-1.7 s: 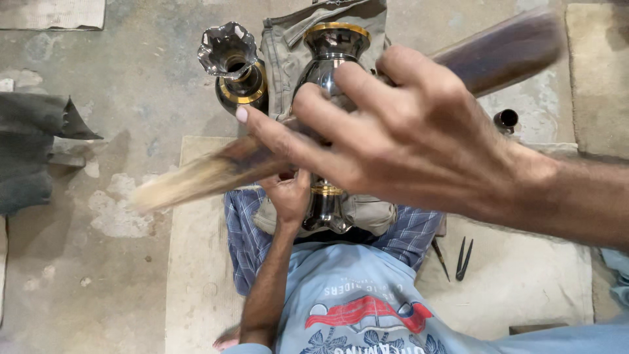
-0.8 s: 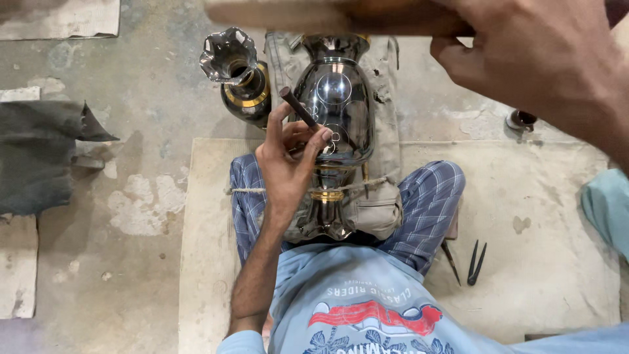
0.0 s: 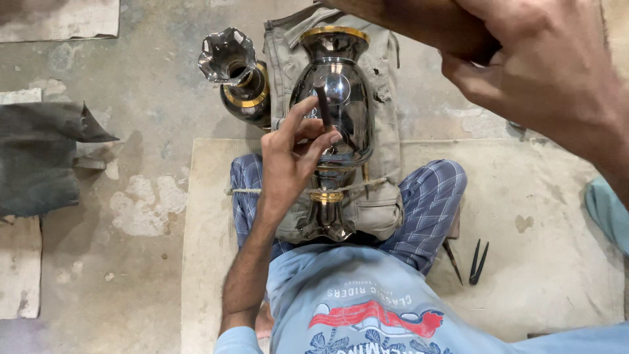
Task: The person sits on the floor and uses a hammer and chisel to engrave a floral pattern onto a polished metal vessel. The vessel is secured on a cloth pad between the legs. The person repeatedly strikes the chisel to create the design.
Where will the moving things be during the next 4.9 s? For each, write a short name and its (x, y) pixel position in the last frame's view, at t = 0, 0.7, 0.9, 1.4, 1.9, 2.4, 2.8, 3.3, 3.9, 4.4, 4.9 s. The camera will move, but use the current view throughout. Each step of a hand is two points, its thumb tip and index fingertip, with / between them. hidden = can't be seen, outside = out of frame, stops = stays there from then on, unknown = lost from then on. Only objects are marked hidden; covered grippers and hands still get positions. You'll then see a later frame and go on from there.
wooden striking stick: (457, 31) (439, 128) (463, 103) (475, 117) (481, 56) (478, 33) (471, 70) (434, 21) (428, 38) (461, 36) (477, 43)
dark metal chisel: (325, 116) (371, 114) (372, 119) (375, 121) (356, 102) (335, 102) (311, 112) (310, 116) (319, 110) (334, 100) (350, 103)
left hand: (336, 135)/(320, 96) (351, 138)/(378, 99) (351, 139)/(381, 103) (353, 142)/(380, 103) (345, 129)/(353, 90) (340, 132)/(332, 93) (334, 127)/(306, 101) (332, 128)/(302, 102) (337, 127)/(312, 97) (343, 127)/(330, 92) (346, 132)/(347, 89)
right hand: (454, 54)/(426, 0) (451, 151)/(437, 105) (461, 140)/(474, 102) (467, 141)/(485, 108) (474, 101)/(480, 58) (483, 69)/(476, 15) (468, 86)/(429, 41) (452, 40)/outside (446, 47)/outside (476, 57)/(445, 5) (473, 95)/(485, 14)

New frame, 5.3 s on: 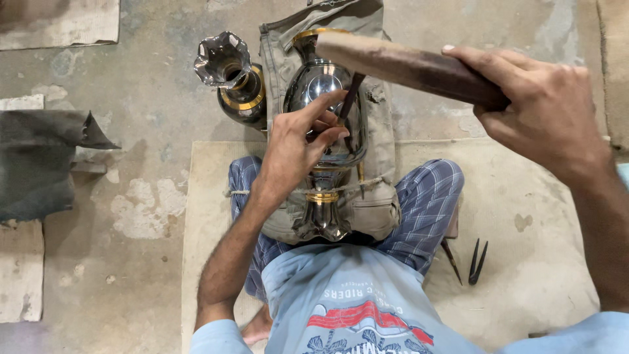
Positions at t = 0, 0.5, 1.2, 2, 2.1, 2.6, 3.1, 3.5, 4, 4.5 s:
wooden striking stick: (447, 77) (455, 93) (448, 126) (473, 122) (451, 136) (446, 143) (442, 148) (440, 135) (420, 152) (437, 147)
dark metal chisel: (347, 104) (361, 115) (367, 128) (368, 132) (368, 136) (368, 138) (361, 143) (350, 127) (369, 133) (371, 139)
left hand: (342, 135)/(344, 93) (348, 140)/(363, 99) (349, 149)/(370, 111) (349, 151)/(370, 118) (348, 152)/(371, 120) (344, 153)/(372, 122) (341, 154)/(362, 126) (343, 147)/(355, 110) (353, 151)/(372, 117) (350, 153)/(375, 124)
right hand: (477, 103)/(464, 48) (469, 127)/(471, 94) (456, 155)/(466, 131) (457, 154)/(473, 131) (459, 157)/(471, 131) (460, 159)/(473, 141) (458, 161)/(465, 145) (455, 172)/(459, 140) (437, 186)/(437, 141) (456, 175)/(471, 136)

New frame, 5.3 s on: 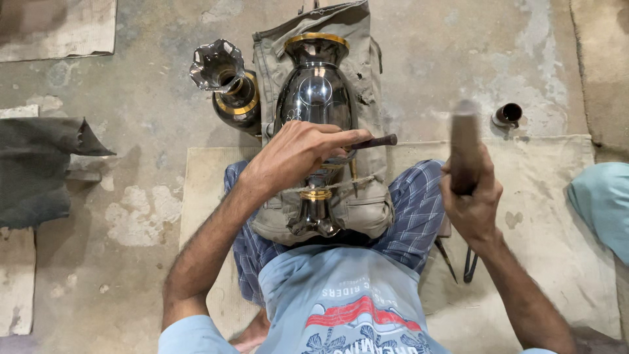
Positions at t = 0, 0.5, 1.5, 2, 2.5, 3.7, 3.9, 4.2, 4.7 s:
wooden striking stick: (465, 152) (445, 163) (468, 190) (442, 268) (445, 278) (445, 278) (445, 278) (429, 267) (456, 255)
dark metal chisel: (362, 145) (361, 148) (240, 141) (230, 202) (209, 179) hidden hidden hidden (214, 289)
left hand: (326, 152)/(369, 128) (330, 154)/(369, 133) (259, 149)/(243, 129) (250, 184)/(231, 171) (220, 158)/(215, 148) (317, 228)/(311, 229) (349, 237)/(341, 239) (314, 242)/(305, 250) (206, 266)/(208, 280)
right hand: (442, 173)/(467, 138) (442, 175)/(463, 144) (448, 198)/(474, 165) (443, 213)/(505, 199) (403, 193)/(457, 140) (430, 245)/(457, 222) (432, 239)/(463, 219) (437, 244)/(471, 237) (440, 245)/(468, 244)

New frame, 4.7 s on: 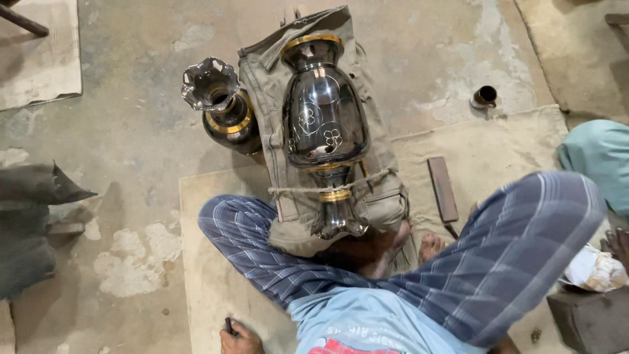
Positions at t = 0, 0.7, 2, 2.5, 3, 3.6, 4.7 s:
wooden striking stick: (496, 229) (542, 198) (452, 119) (466, 96) (512, 146) (416, 109) (435, 73)
dark metal chisel: (230, 327) (218, 325) (248, 198) (277, 174) (276, 173) (281, 164) (288, 97)
dark polished vase with engraved flowers: (325, 130) (325, 130) (325, 130) (341, 130) (337, 134) (338, 133) (342, 130)
thin rope: (333, 189) (333, 189) (357, 196) (373, 178) (359, 198) stops
left hand: (217, 303)/(222, 319) (199, 295)/(201, 306) (261, 170)/(261, 182) (303, 157)/(284, 149) (298, 161)/(283, 155) (296, 146)/(301, 167) (303, 112)/(279, 80)
right hand: (455, 231)/(481, 225) (541, 192)/(544, 189) (415, 165)/(395, 126) (416, 121)/(411, 91) (463, 166)/(459, 147) (384, 157)/(367, 127) (423, 149)/(426, 128)

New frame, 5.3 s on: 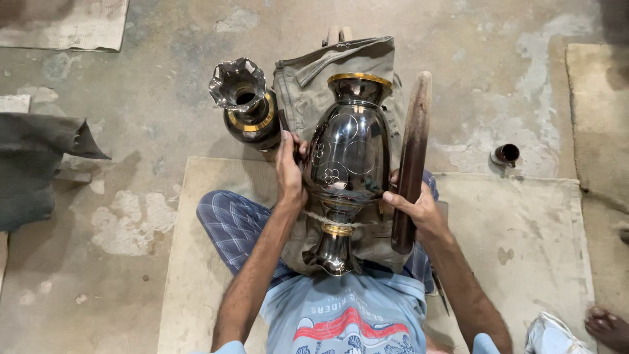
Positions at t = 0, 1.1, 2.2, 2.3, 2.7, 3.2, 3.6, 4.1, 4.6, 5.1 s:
wooden striking stick: (412, 164) (417, 168) (459, 158) (440, 152) (441, 130) (448, 124) (474, 76) (461, 59) (465, 73) (450, 61)
dark metal chisel: (289, 135) (291, 151) (313, 115) (318, 109) (347, 118) (350, 118) (352, 118) (351, 122) stops
left hand: (283, 120)/(299, 133) (286, 141)/(301, 149) (325, 134)/(298, 89) (332, 130)/(304, 83) (354, 144)/(344, 102) (356, 144)/(348, 100) (357, 144)/(349, 102) (358, 147)/(349, 105) (359, 146)/(346, 104) (361, 147)/(348, 109)
right hand: (387, 195)/(392, 179) (396, 199)/(400, 184) (407, 194)/(416, 187) (415, 191)/(420, 178) (434, 170)/(443, 144) (448, 140)/(433, 96) (487, 105)/(455, 47) (477, 99)/(437, 38) (476, 98)/(437, 37) (470, 99)/(423, 44)

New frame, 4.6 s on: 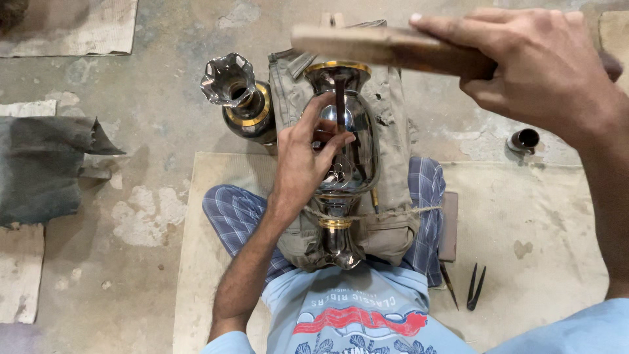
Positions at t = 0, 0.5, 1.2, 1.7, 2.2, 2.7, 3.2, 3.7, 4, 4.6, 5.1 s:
wooden striking stick: (457, 54) (441, 42) (430, 40) (442, 47) (448, 63) (404, 143) (392, 147) (456, 165) (394, 149) (420, 140) (462, 140)
dark metal chisel: (340, 113) (341, 113) (340, 116) (345, 120) (349, 118) (276, 131) (280, 131) (261, 117) (283, 135) (264, 138) (299, 115)
left hand: (352, 136)/(336, 94) (353, 138)/(338, 99) (353, 141)/(336, 101) (354, 143)/(340, 105) (354, 143)/(342, 106) (266, 109)/(277, 103) (273, 104)/(290, 106) (261, 103)/(274, 108) (268, 101)/(295, 110) (278, 114)/(282, 123) (309, 117)/(299, 94)
right hand: (471, 80)/(424, 17) (466, 82)/(410, 26) (457, 82)/(404, 26) (456, 87)/(415, 27) (462, 96)/(430, 34) (389, 170)/(382, 147) (373, 182)/(376, 154) (397, 189)/(410, 179) (371, 179)/(376, 173) (393, 179)/(402, 174) (408, 178)/(418, 171)

